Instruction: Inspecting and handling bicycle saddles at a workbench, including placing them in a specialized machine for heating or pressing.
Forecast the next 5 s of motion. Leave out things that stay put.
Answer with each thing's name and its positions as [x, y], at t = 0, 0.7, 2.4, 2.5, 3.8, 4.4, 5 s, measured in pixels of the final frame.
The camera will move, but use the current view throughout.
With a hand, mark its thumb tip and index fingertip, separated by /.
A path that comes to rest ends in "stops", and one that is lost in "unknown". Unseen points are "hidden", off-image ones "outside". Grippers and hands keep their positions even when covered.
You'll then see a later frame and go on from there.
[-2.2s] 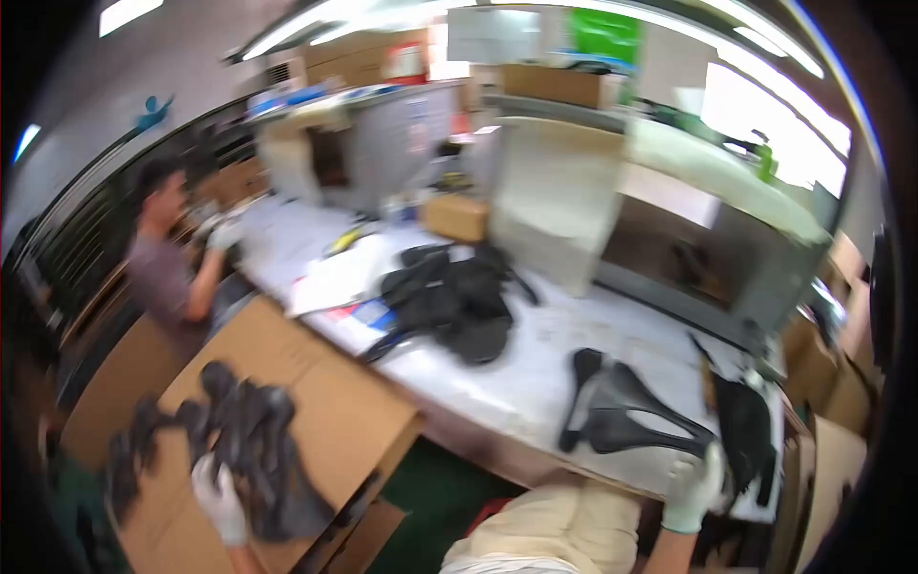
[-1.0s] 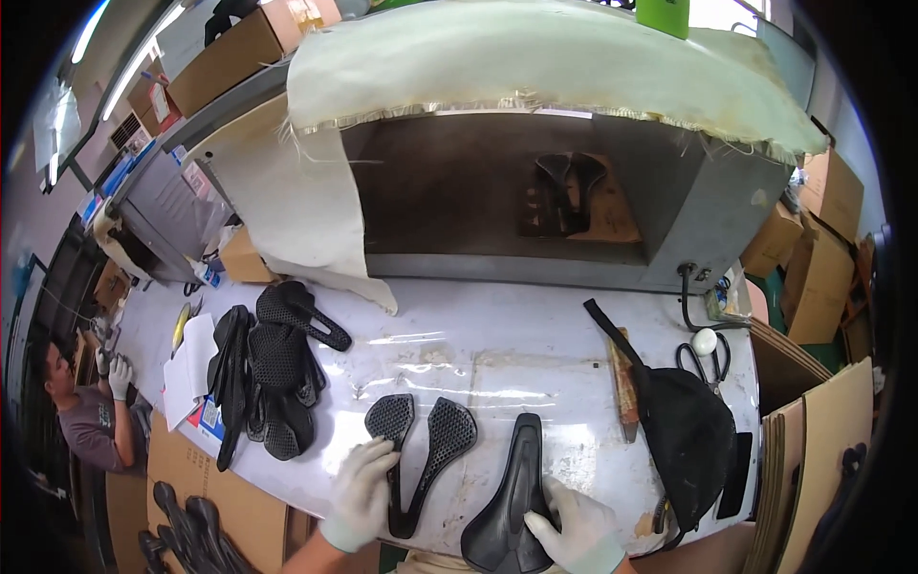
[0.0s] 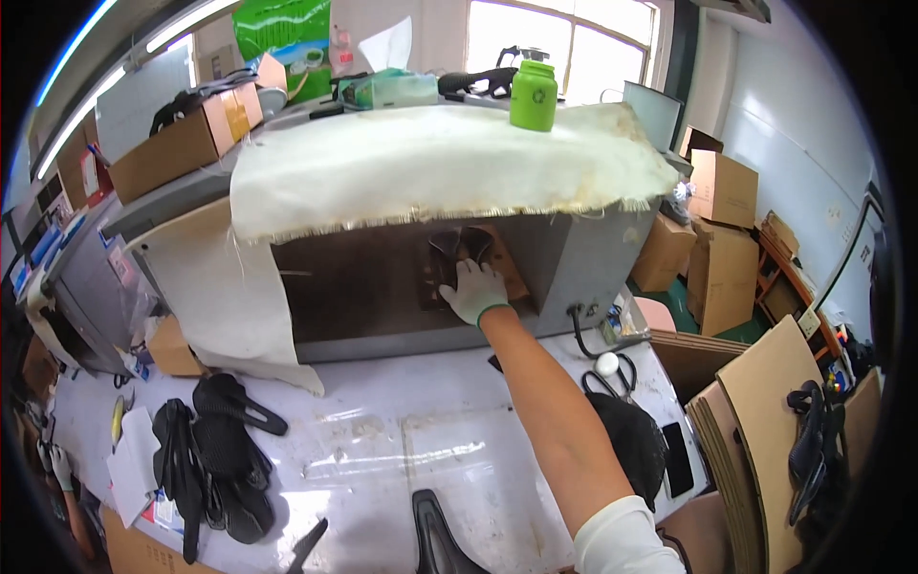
black honeycomb saddle pad: [306, 548] [291, 566] [577, 549] [580, 547] [437, 545] stops
left hand: outside outside [345, 329]/[352, 335] [344, 321]/[354, 326] [430, 569]/[409, 526] [426, 569]/[413, 527] [435, 568]/[418, 524]
right hand: [444, 281]/[460, 261] [393, 403]/[402, 373] [651, 555]/[646, 540] [648, 556]/[643, 540] [468, 561]/[456, 521] [465, 562]/[453, 520] [458, 572]/[452, 522]

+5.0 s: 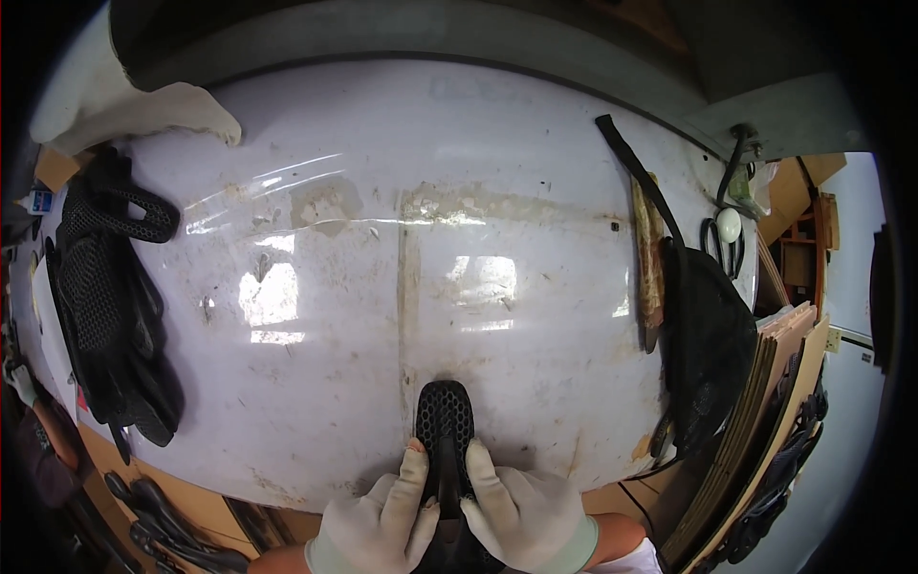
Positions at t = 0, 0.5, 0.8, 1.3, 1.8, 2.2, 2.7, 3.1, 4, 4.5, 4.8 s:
smooth black saddle base with rails: [449, 509] [450, 521] [457, 543] [449, 514] [451, 513] [454, 516] [453, 514] [447, 490] [450, 492] [446, 484] [443, 477]
black honeycomb saddle pad: [446, 485] [446, 479] [454, 491] [466, 500] [468, 497] [472, 492] [470, 491] [444, 485] [446, 483] [442, 477] [438, 472]
left hand: [435, 506]/[421, 447] [433, 495]/[412, 429] [445, 470]/[440, 393] [428, 458]/[443, 391] [431, 459]/[443, 391] [437, 455]/[445, 388] [431, 466]/[444, 394] outside/[414, 527] outside/[422, 546] outside/[428, 539] [421, 560]/[423, 533]
right hand: [465, 505]/[478, 442] [460, 490]/[473, 430] [467, 476]/[479, 419] [501, 569]/[482, 551] [500, 566]/[482, 549] [481, 570]/[472, 543] [493, 545]/[474, 537] [501, 545]/[481, 535] [500, 540]/[482, 532] stops

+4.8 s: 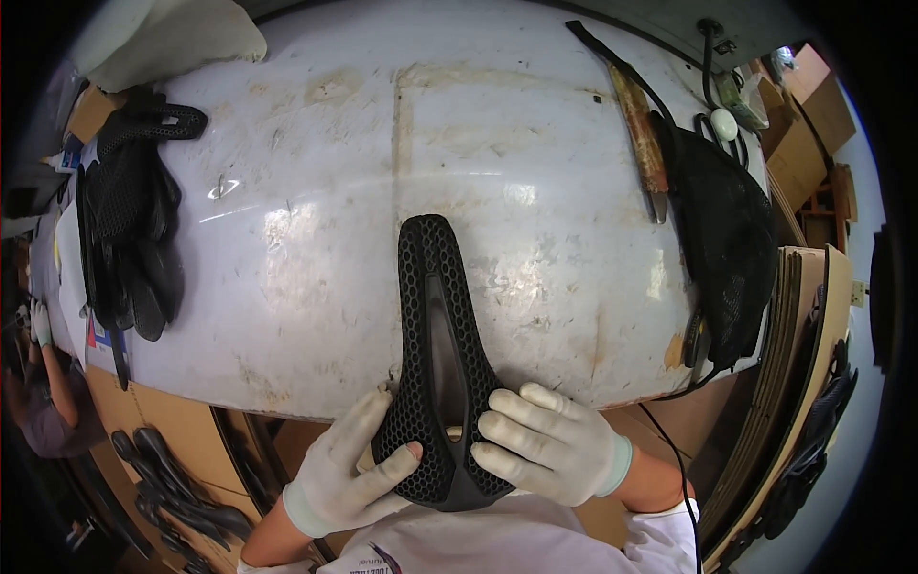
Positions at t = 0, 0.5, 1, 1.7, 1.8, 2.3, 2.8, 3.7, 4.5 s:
smooth black saddle base with rails: [446, 376] [442, 378] [451, 388] [447, 488] [442, 491] [442, 500] [425, 487] [375, 483] [412, 492]
black honeycomb saddle pad: [442, 370] [439, 371] [443, 389] [444, 481] [439, 484] [452, 531] [441, 516] [376, 515] [419, 519]
left hand: [421, 494]/[422, 448] [413, 474]/[435, 461] [434, 369]/[427, 313] [438, 498]/[426, 448] [437, 492]/[428, 441] [432, 516]/[450, 493] [421, 512]/[432, 483] [283, 558]/[267, 487] [299, 546]/[337, 489]
right hand: [508, 465]/[483, 442] [508, 468]/[483, 445] [510, 469]/[484, 456] [454, 511]/[433, 438] [448, 517]/[427, 435] [439, 568]/[483, 516] [438, 538]/[483, 504] [473, 533]/[520, 503] [526, 526]/[548, 481]

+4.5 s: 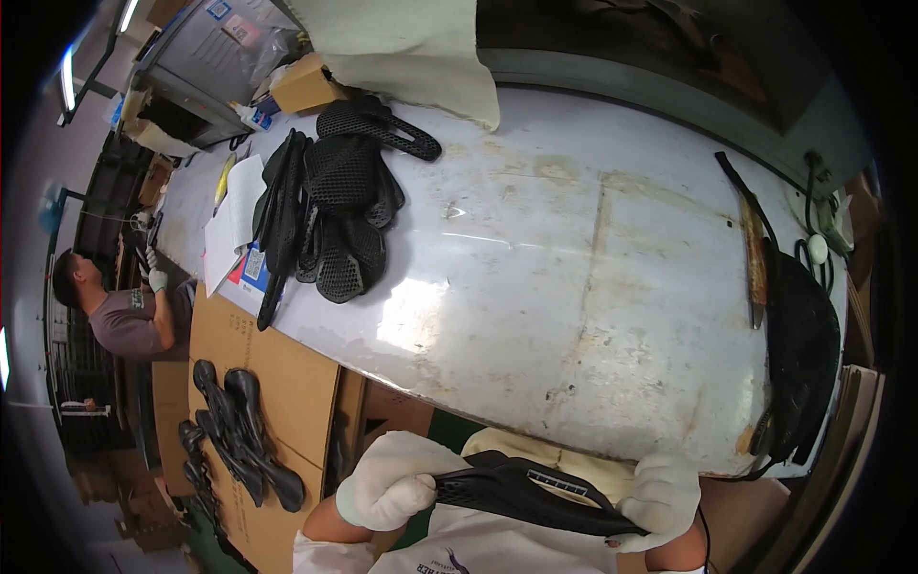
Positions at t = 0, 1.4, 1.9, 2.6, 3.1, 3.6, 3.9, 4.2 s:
smooth black saddle base with rails: [528, 485] [522, 473] [582, 418] [572, 411] [580, 404] stops
black honeycomb saddle pad: [524, 509] [508, 511] [554, 463] [546, 454] [553, 440] [551, 432] [553, 434] [562, 434]
left hand: [434, 494]/[468, 468] [508, 551]/[485, 495] [540, 479]/[543, 442] [529, 464]/[525, 437] [516, 449]/[531, 422] [554, 456]/[531, 417] [557, 446]/[538, 408] [564, 447]/[541, 404]
right hand: [592, 549]/[624, 512] [529, 523]/[577, 486] [577, 483]/[645, 463] [559, 478]/[640, 461] [568, 465]/[644, 445] [567, 460]/[640, 437] [566, 461]/[639, 437] [574, 453]/[642, 441]

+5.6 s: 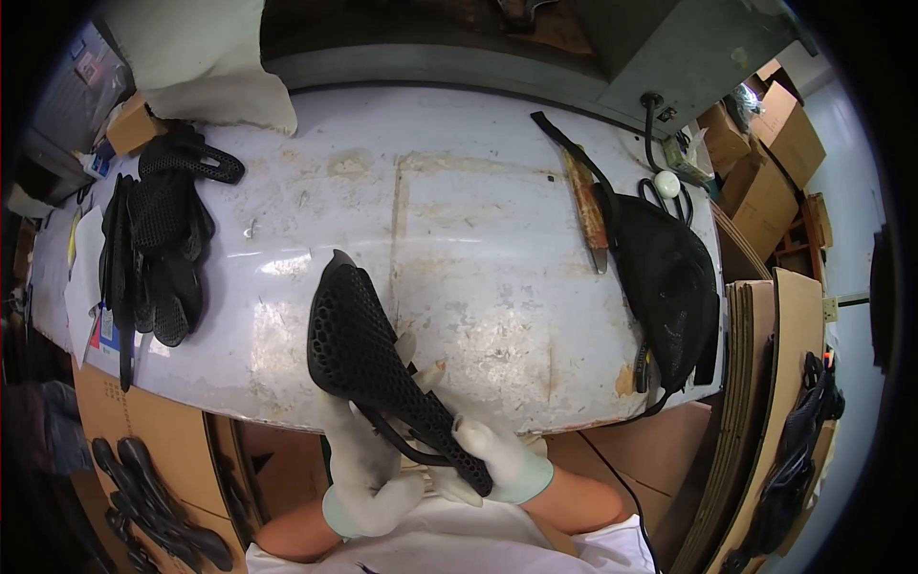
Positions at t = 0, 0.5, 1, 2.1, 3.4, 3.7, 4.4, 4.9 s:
smooth black saddle base with rails: [394, 395] [377, 391] [397, 419] [429, 465] [449, 428] [447, 429] [456, 431] [457, 425]
black honeycomb saddle pad: [382, 370] [372, 366] [395, 403] [417, 497] [479, 470] [478, 469] [489, 474] [481, 469]
left hand: [411, 475]/[335, 348] [419, 435]/[349, 357] [390, 456]/[386, 396] [402, 516]/[406, 481] [463, 501]/[469, 453] [459, 504]/[461, 454] [469, 504]/[457, 462] [461, 492]/[456, 447]
right hand: [450, 431]/[403, 396] [449, 460]/[395, 436] [434, 483]/[437, 398] [454, 517]/[454, 475] [492, 477]/[501, 445] [484, 473]/[485, 446] [469, 494]/[489, 453] [464, 490]/[495, 420]

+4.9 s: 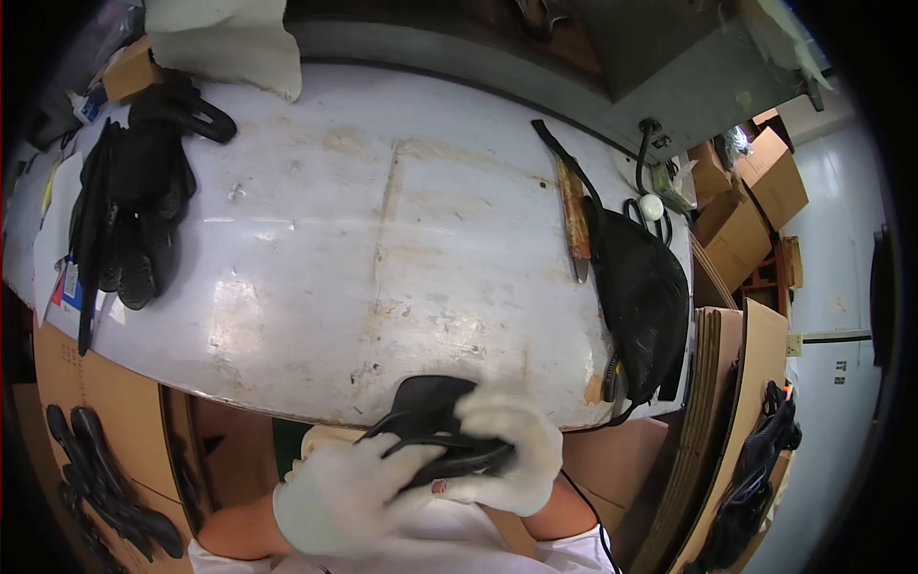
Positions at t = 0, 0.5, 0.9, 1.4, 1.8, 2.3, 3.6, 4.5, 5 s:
smooth black saddle base with rails: [433, 419] [413, 486] [429, 494] [436, 495] [426, 470] [422, 475] [441, 465] [431, 485] [468, 423]
black honeycomb saddle pad: [456, 466] [426, 498] [430, 501] [438, 501] [437, 481] [427, 486] [437, 487] [434, 494] [476, 427]
left hand: [433, 489]/[429, 442] [385, 531]/[395, 450] [420, 506]/[423, 467] [409, 495]/[423, 456] [391, 473]/[401, 424] [380, 470]/[391, 441] [432, 492]/[420, 421] [404, 470]/[397, 451] [405, 454]/[380, 406]
right hand: [439, 486]/[475, 416] [476, 489]/[456, 468] [456, 492]/[450, 471] [473, 485]/[457, 463] [446, 491]/[453, 462] [442, 498]/[450, 469] [460, 471]/[457, 419] [481, 453]/[441, 452] [526, 403]/[453, 389]

